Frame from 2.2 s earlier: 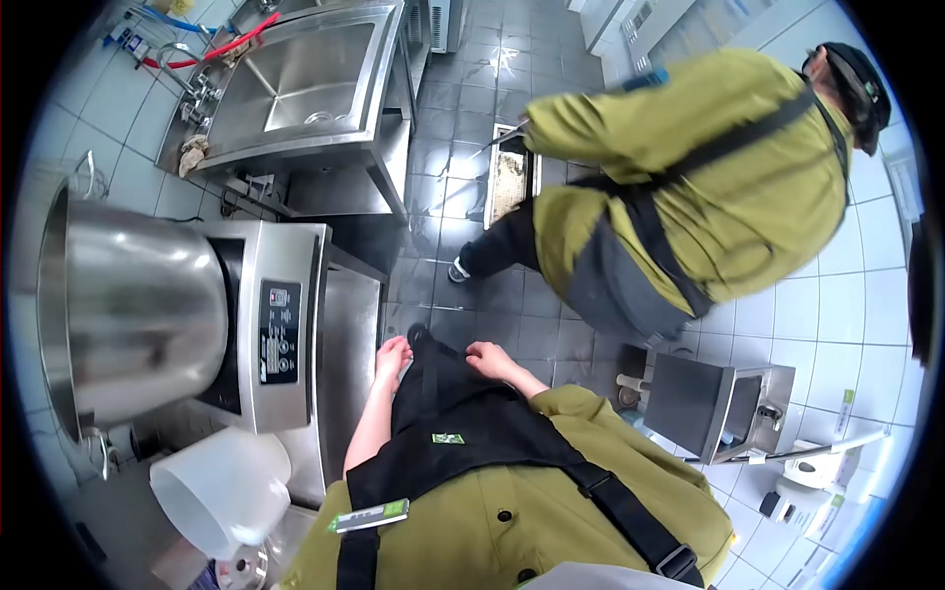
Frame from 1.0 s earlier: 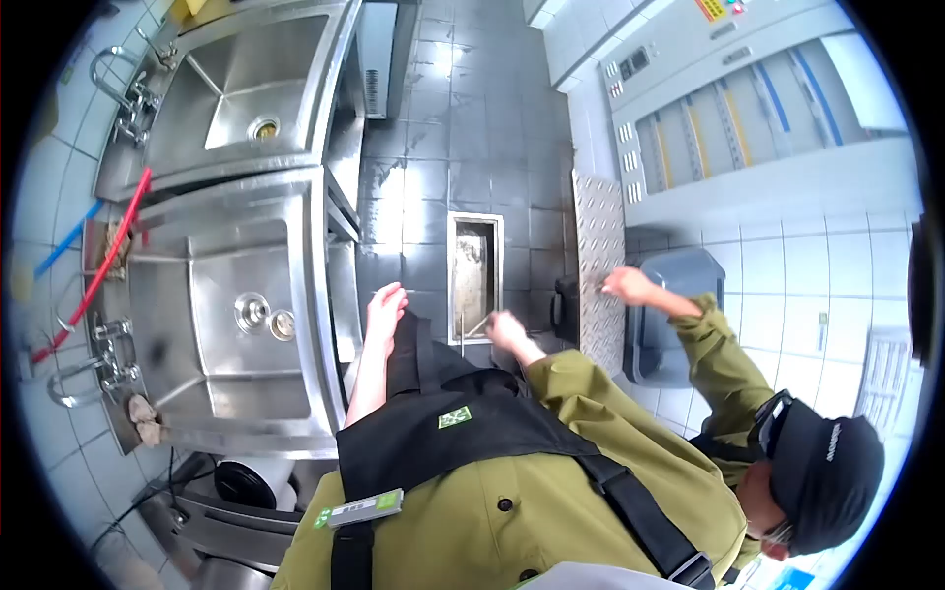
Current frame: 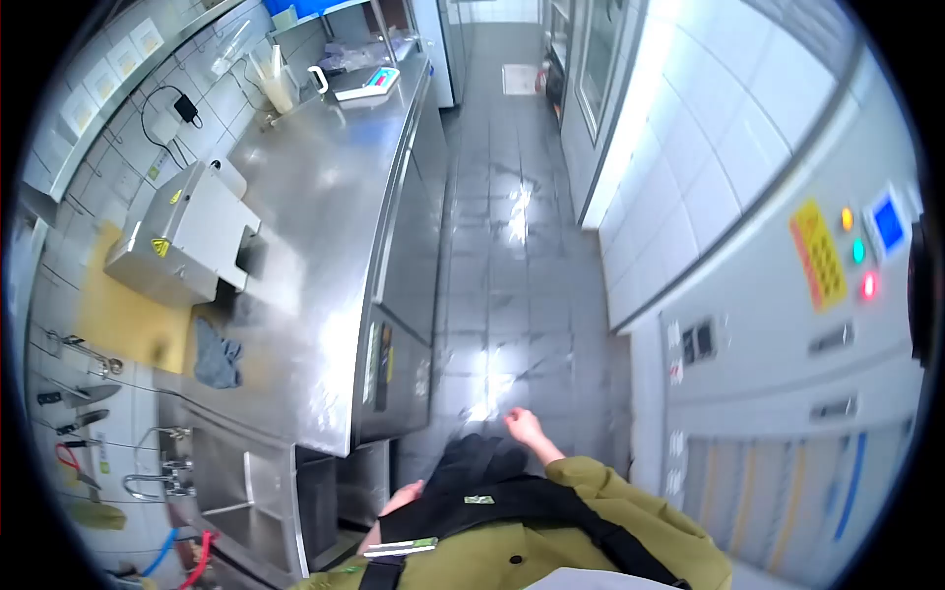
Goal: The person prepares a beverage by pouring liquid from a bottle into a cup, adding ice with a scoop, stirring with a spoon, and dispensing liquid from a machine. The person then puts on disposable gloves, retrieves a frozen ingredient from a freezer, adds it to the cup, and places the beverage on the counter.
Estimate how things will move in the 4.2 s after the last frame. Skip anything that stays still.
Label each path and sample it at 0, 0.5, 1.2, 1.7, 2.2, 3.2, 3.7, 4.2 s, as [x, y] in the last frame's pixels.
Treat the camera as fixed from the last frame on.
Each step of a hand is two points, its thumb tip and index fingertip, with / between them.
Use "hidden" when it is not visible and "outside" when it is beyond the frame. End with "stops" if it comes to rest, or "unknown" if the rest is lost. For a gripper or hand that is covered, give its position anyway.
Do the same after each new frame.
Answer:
left hand: [421, 488]/[427, 492] [479, 197]/[475, 203] [453, 125]/[455, 133] [475, 32]/[475, 39] [467, 32]/[469, 36] [488, 2]/[487, 3] outside outside
right hand: [504, 415]/[510, 410] [613, 268]/[612, 281] [536, 90]/[537, 94] [543, 63]/[544, 66] [509, 27]/[510, 29] outside [560, 5]/[560, 6] [613, 6]/[611, 6]

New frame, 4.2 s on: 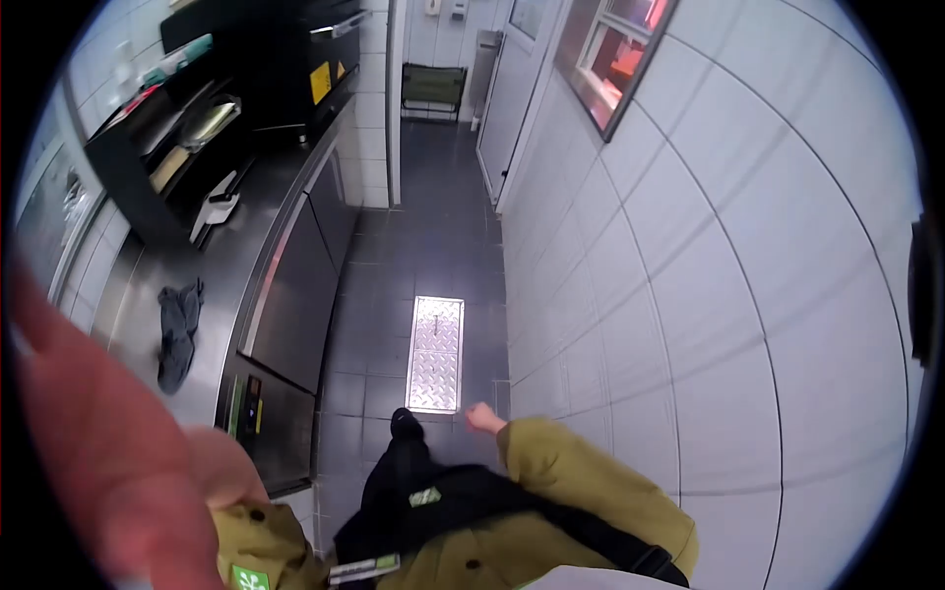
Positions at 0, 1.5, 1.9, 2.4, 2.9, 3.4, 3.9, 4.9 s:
right hand: [467, 413]/[467, 419] [495, 127]/[496, 130] [432, 68]/[433, 70] [387, 73]/[389, 75] [265, 78]/[266, 79] [227, 108]/[229, 108] [130, 148]/[131, 152] unknown

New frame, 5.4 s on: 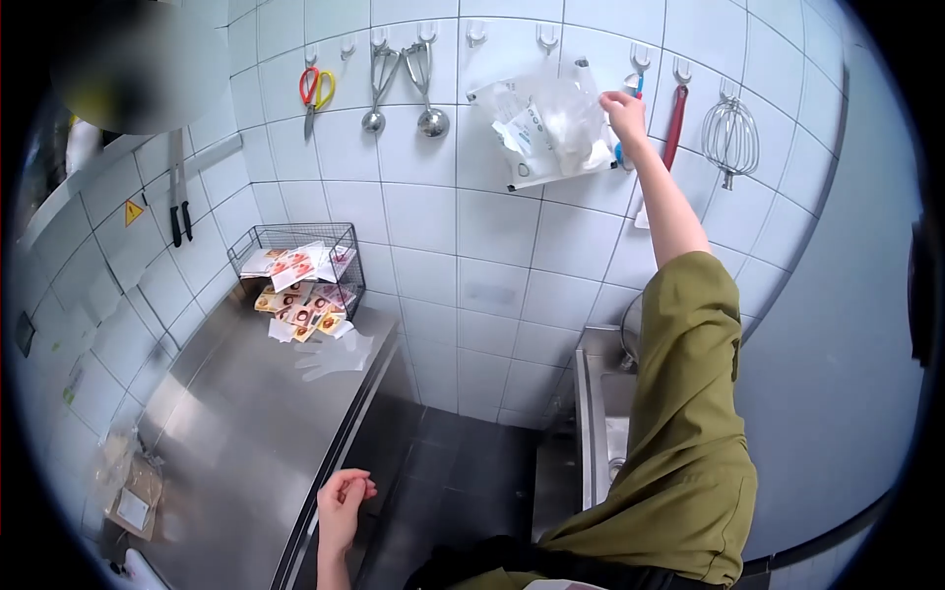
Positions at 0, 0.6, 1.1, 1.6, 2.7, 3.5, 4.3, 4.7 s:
left hand: [362, 481]/[368, 475] [481, 350]/[491, 343] [462, 341]/[463, 345] [492, 378]/[489, 379] outside unknown
right hand: [601, 98]/[601, 97] [628, 145]/[615, 141] [560, 337]/[551, 337] [546, 390]/[541, 387] [671, 588]/[674, 582] unknown

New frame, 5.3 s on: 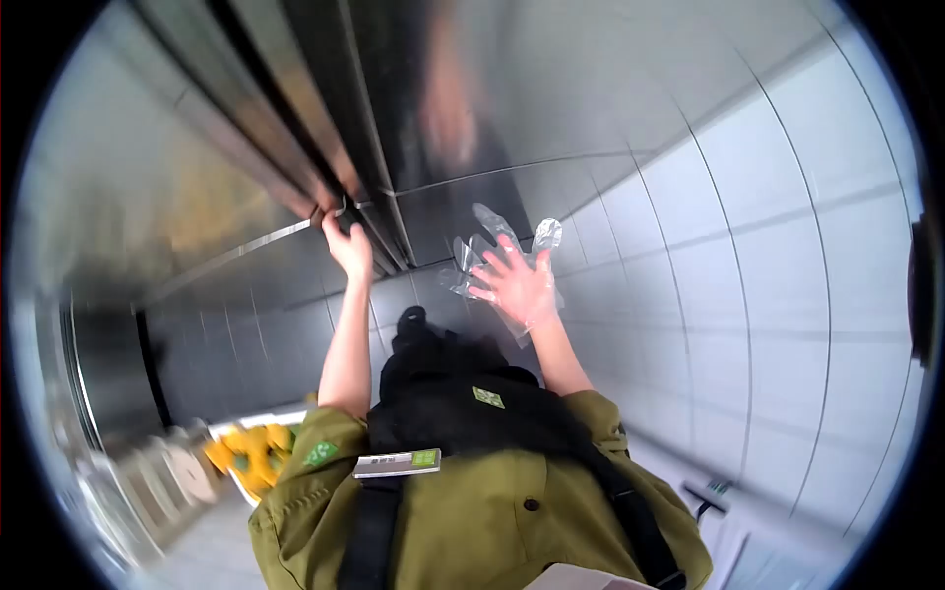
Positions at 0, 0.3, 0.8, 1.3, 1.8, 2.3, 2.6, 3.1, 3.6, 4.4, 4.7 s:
stainless steel freezer door: [251, 274] [248, 285] [258, 405] [240, 388] stops
left hand: [355, 227]/[337, 210] [363, 307]/[342, 286] [304, 506]/[297, 508] [314, 327]/[315, 327] [284, 315]/[284, 312] [292, 271]/[296, 274] [285, 275]/[288, 277] [278, 268]/[279, 267] [277, 260]/[278, 262] [276, 259]/[276, 260] [278, 269]/[281, 271]
right hand: [548, 248]/[500, 238] [499, 249]/[466, 264] [351, 373]/[337, 339] [334, 342]/[309, 321] [308, 276]/[308, 276] [311, 262]/[311, 257] [316, 260]/[315, 256] [301, 261]/[300, 258] [292, 258]/[292, 255] [294, 259]/[293, 254] [308, 304]/[307, 300]

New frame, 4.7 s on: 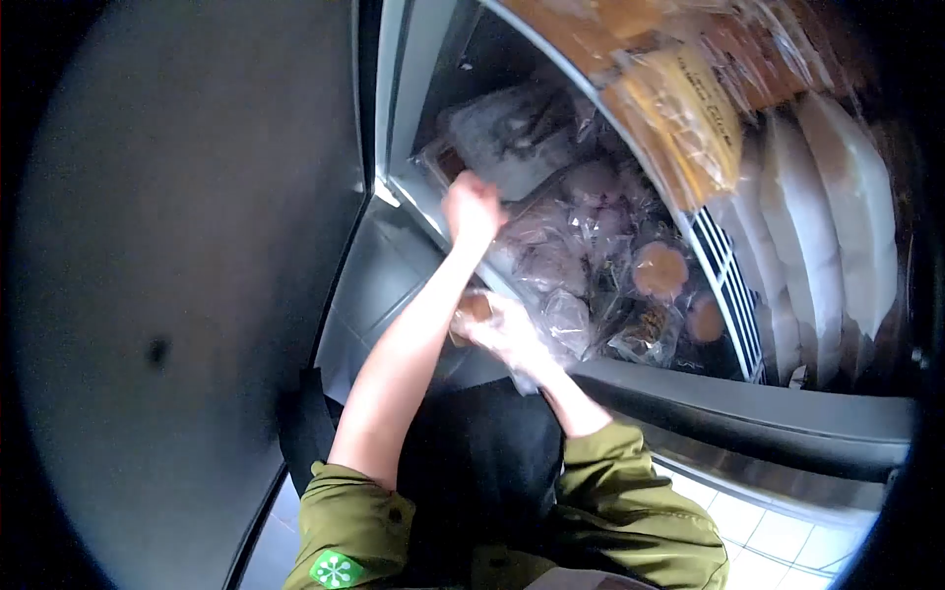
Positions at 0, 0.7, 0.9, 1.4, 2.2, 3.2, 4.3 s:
translucent plastic container lid: [512, 139] [689, 43] hidden hidden hidden hidden hidden
brown frozen block: [472, 311] [721, 550] hidden hidden hidden hidden hidden
left hand: [493, 185]/[488, 195] [408, 381]/[392, 369] outside unknown
right hand: [462, 327]/[461, 307] [762, 548]/[725, 504] unknown

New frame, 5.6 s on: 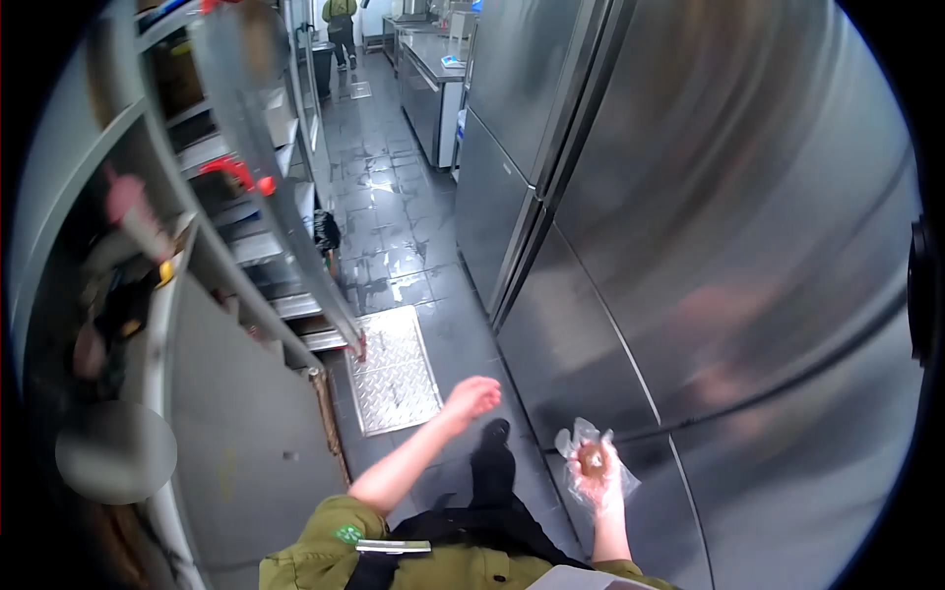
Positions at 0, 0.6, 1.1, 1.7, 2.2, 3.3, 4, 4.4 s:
brown frozen block: [592, 459] [643, 476] [576, 173] [482, 71] [461, 50] [443, 34] [426, 29] [403, 30]
left hand: [491, 385]/[497, 385] [440, 579]/[440, 577] [495, 229]/[490, 231] [407, 96]/[405, 98] [394, 112]/[389, 115] [404, 61]/[401, 64] [411, 40]/[410, 41] [388, 49]/[385, 51]
right hand: [607, 440]/[590, 446] [653, 449]/[632, 463] [581, 162]/[569, 165] [486, 66]/[481, 68] [464, 47]/[461, 49] [446, 32]/[444, 33] [428, 27]/[426, 29] [404, 29]/[403, 30]

